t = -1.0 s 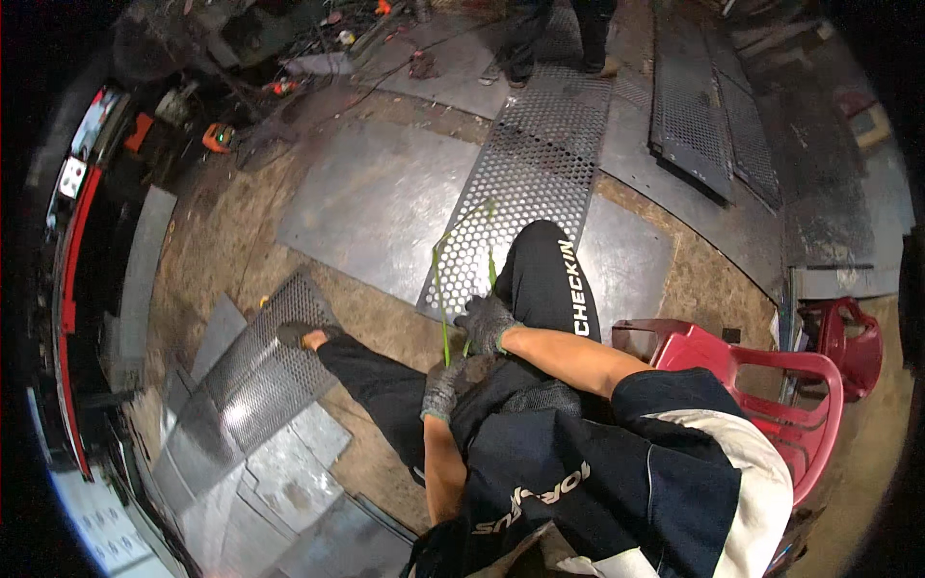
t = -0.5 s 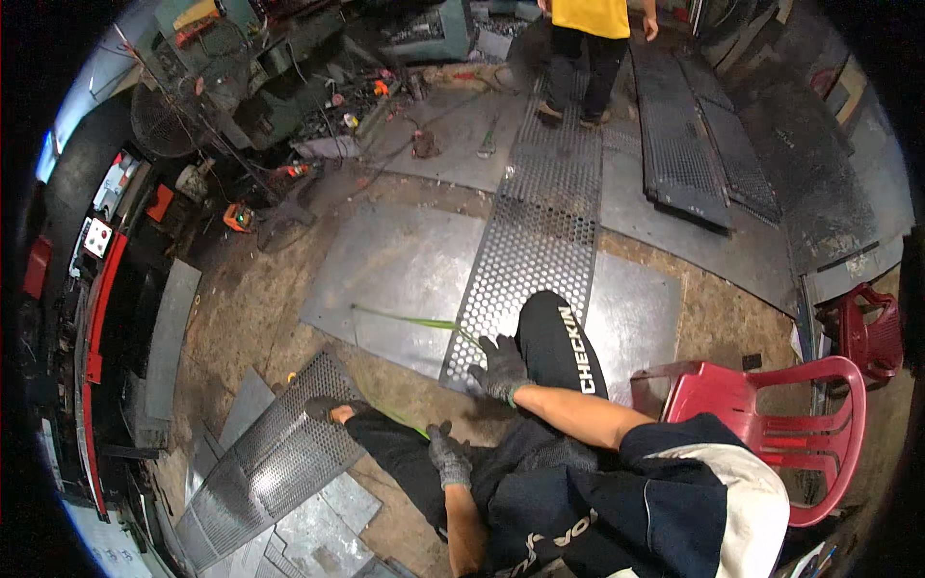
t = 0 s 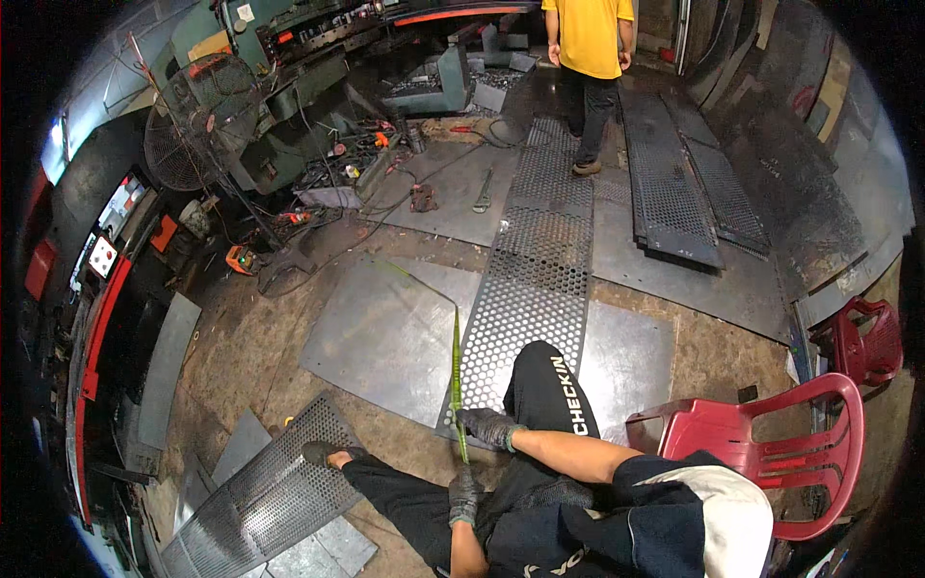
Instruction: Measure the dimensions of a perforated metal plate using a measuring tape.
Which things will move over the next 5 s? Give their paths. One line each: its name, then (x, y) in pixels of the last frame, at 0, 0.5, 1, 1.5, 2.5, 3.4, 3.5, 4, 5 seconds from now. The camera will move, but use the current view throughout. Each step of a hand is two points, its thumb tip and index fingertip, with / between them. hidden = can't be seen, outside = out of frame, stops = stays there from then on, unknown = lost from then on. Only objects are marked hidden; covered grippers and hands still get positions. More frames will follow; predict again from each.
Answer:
green measuring tape: (457, 383) (473, 375) (475, 392) (461, 400) (464, 407) (443, 421) (447, 420) (446, 422) (409, 429)
left hand: (474, 465)/(478, 477) (486, 482)/(482, 473) (489, 478)/(497, 476) (500, 474)/(502, 465) (474, 465)/(488, 462) (471, 481)/(476, 467) (479, 479)/(485, 466) (471, 476)/(484, 468) (453, 475)/(459, 475)
right hand: (458, 416)/(464, 417) (463, 411)/(475, 414) (465, 418)/(476, 429) (457, 414)/(461, 415) (457, 418)/(465, 421) (452, 450)/(464, 443) stops

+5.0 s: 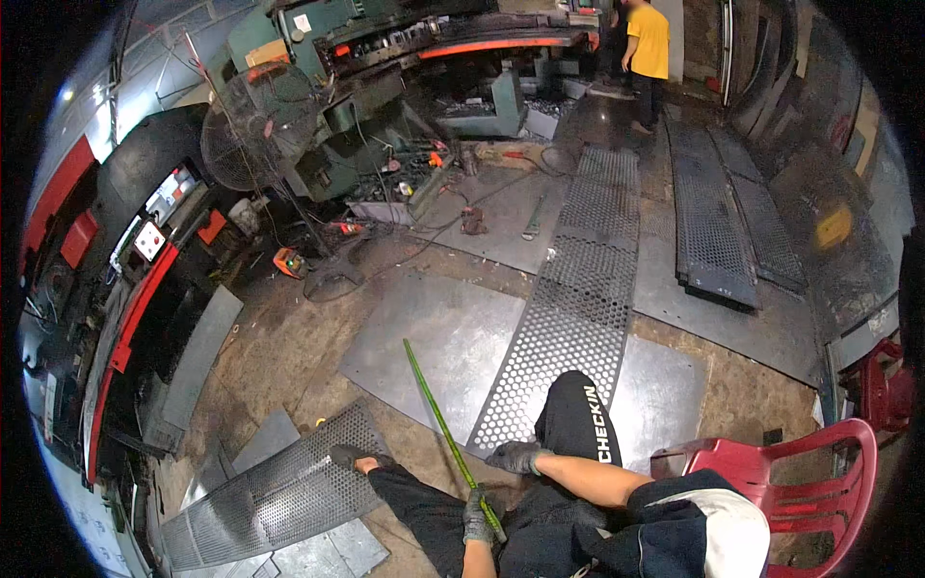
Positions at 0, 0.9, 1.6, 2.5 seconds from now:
left hand: (483, 487)/(489, 489) (499, 477)/(506, 477) (488, 478)/(495, 478) (481, 482)/(492, 480)
right hand: (490, 462)/(502, 457) (491, 458)/(481, 454) (487, 465)/(496, 458) (486, 472)/(495, 470)

